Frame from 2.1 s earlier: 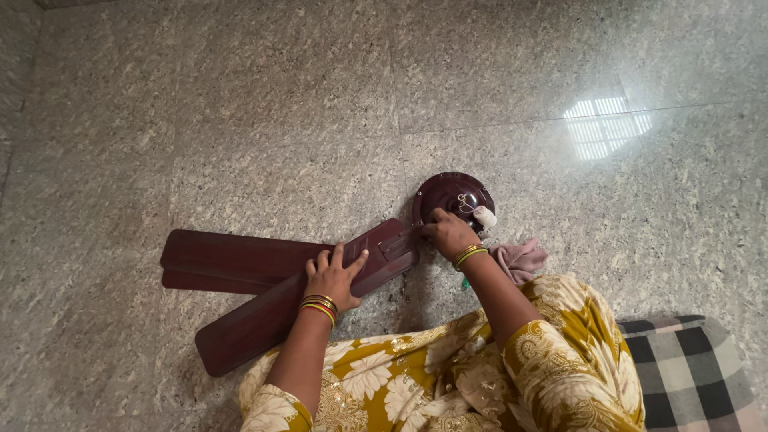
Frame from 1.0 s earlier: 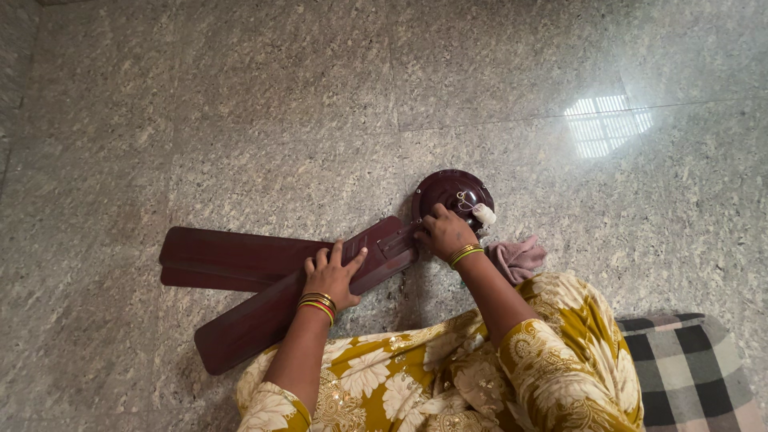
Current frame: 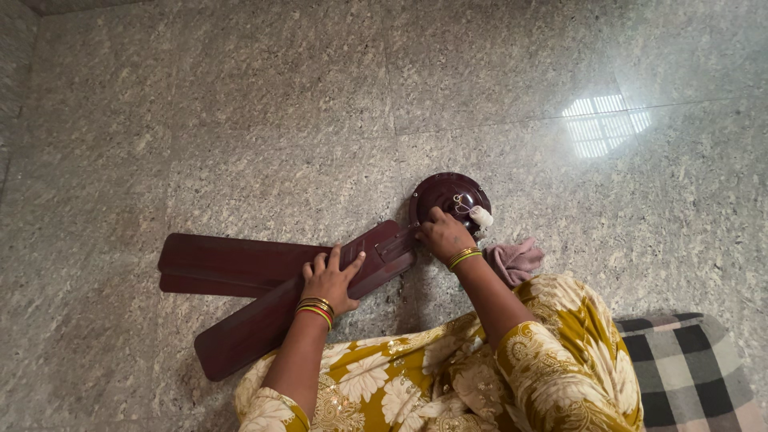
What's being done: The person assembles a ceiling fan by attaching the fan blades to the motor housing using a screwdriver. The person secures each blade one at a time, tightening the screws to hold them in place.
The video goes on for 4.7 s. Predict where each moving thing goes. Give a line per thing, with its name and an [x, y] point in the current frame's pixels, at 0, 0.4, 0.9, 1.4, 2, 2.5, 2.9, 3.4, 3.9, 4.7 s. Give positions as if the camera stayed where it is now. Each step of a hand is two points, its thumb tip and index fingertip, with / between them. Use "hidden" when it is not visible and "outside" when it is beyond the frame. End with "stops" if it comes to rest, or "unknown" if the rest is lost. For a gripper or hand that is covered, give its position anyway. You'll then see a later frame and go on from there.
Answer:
green-handled screwdriver: hidden hidden hidden [474, 254] [463, 253] [445, 238] [445, 234] stops
right hand: [419, 236]/[426, 232] [422, 235]/[426, 231] [417, 230]/[429, 227] [460, 272]/[457, 259] [462, 249]/[458, 244] [452, 230]/[452, 218] [455, 228]/[452, 217] [452, 228]/[448, 217] [446, 231]/[438, 223] [435, 215]/[459, 226]

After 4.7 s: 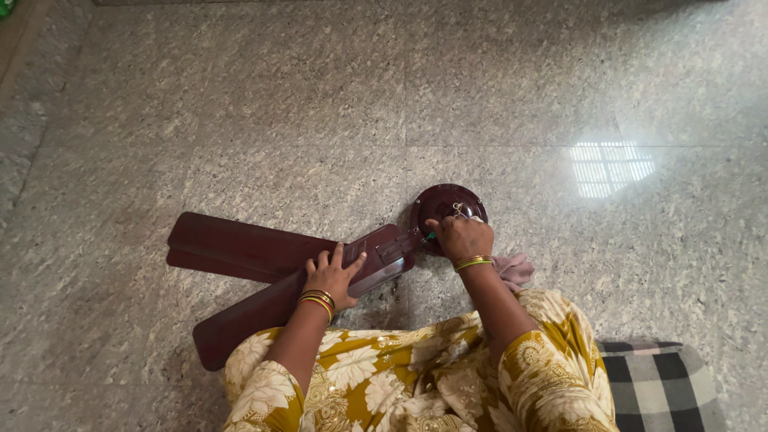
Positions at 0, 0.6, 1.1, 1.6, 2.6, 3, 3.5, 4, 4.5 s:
right hand: [429, 221]/[450, 235] [429, 227]/[431, 221] [427, 223]/[442, 226] [430, 228]/[430, 215] [436, 227]/[440, 225] [446, 233]/[447, 226] [424, 263]/[423, 265] [394, 307]/[398, 295] [406, 296]/[402, 292]

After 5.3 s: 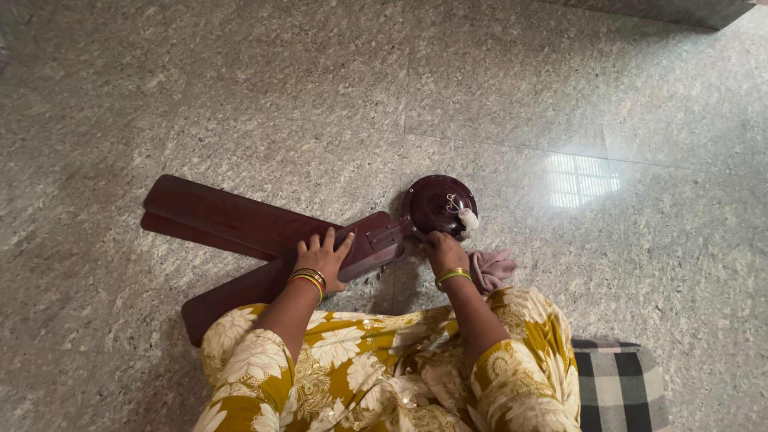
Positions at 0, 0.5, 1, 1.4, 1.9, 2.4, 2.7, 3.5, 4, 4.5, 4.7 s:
right hand: [423, 245]/[428, 237] [432, 260]/[432, 253] [427, 254]/[434, 248] [426, 257]/[434, 251] [425, 254]/[436, 251] [425, 254]/[431, 249] [419, 237]/[420, 231] [414, 223]/[412, 220] stops

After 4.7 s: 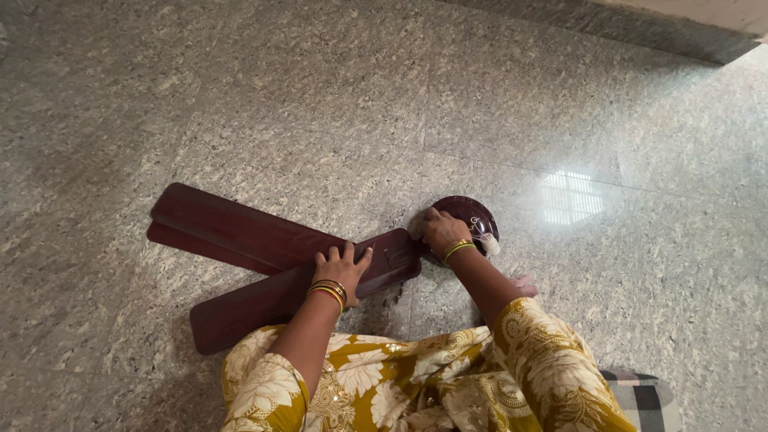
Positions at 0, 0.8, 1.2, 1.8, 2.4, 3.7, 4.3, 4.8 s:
maroon fan blade: [305, 292] [306, 291] [306, 291] [304, 290] [305, 289] [311, 290] [367, 403] [367, 403]
left hand: [354, 305]/[370, 249] [353, 305]/[370, 250] [354, 306]/[370, 251] [352, 304]/[368, 250] [351, 302]/[368, 248] [360, 304]/[369, 246] outside outside
right hand: [428, 236]/[424, 233] [425, 238]/[420, 237] [433, 235]/[427, 232] [428, 240]/[421, 221] [430, 232]/[421, 228] [445, 286]/[448, 283] [456, 270]/[458, 264] [445, 274]/[446, 267]

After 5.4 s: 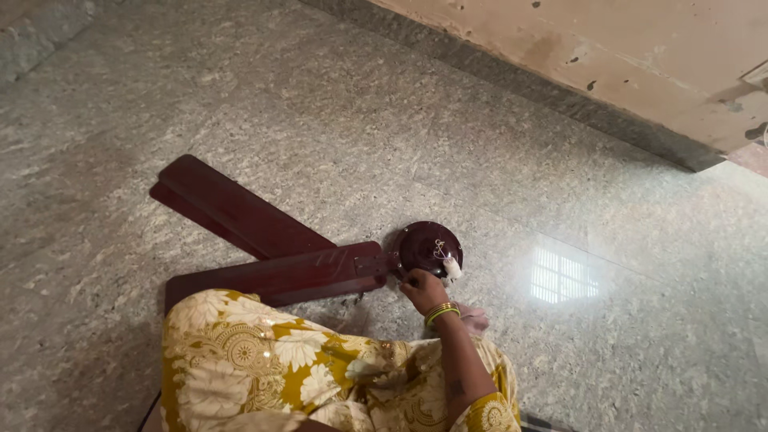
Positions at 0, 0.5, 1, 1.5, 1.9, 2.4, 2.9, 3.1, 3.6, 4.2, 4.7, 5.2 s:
maroon fan blade: [276, 278] [286, 273] [284, 267] [285, 266] [283, 263] stops
left hand: outside/[465, 410] [356, 274]/[347, 246] [322, 293]/[332, 240] [319, 290]/[334, 241] [317, 278]/[335, 236] [317, 280]/[336, 231] [316, 283]/[334, 231] [315, 282]/[334, 231] [317, 273]/[336, 230] [335, 269]/[344, 229] [335, 272]/[342, 239] [319, 285]/[335, 235]
right hand: [403, 287]/[407, 282] [416, 274]/[422, 271] [419, 278]/[425, 276] [413, 284]/[420, 280] [413, 291]/[418, 287] [409, 292]/[414, 290] [410, 283]/[417, 281] [412, 282]/[418, 278] [415, 279]/[416, 275] [422, 266]/[426, 260] [422, 262]/[424, 257] [425, 257]/[423, 264]

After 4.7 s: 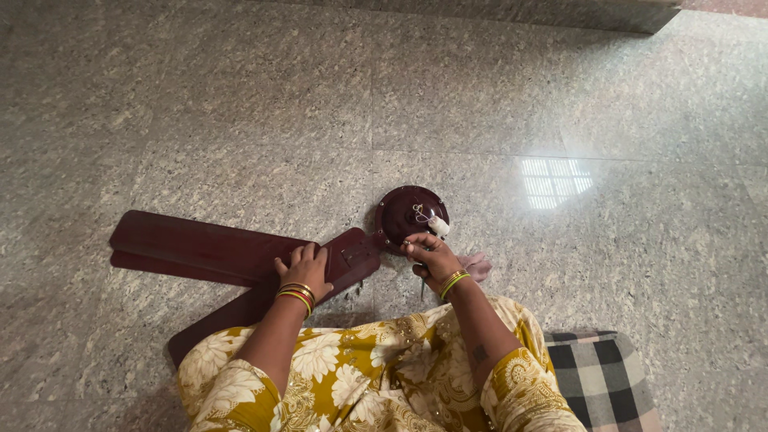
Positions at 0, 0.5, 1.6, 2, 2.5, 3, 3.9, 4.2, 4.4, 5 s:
maroon fan blade: [276, 298] [277, 299] [263, 283] stops
left hand: [329, 289]/[323, 253] [318, 309]/[314, 253] [300, 291]/[311, 241] [299, 292]/[311, 241] [301, 293]/[311, 241] [300, 291]/[312, 240] [304, 295]/[313, 243] stops
right hand: [410, 247]/[410, 241] [412, 236]/[413, 243] [399, 240]/[400, 235] [401, 250]/[403, 247] [398, 252]/[402, 248] [397, 255]/[401, 251] [385, 238]/[384, 235] stops

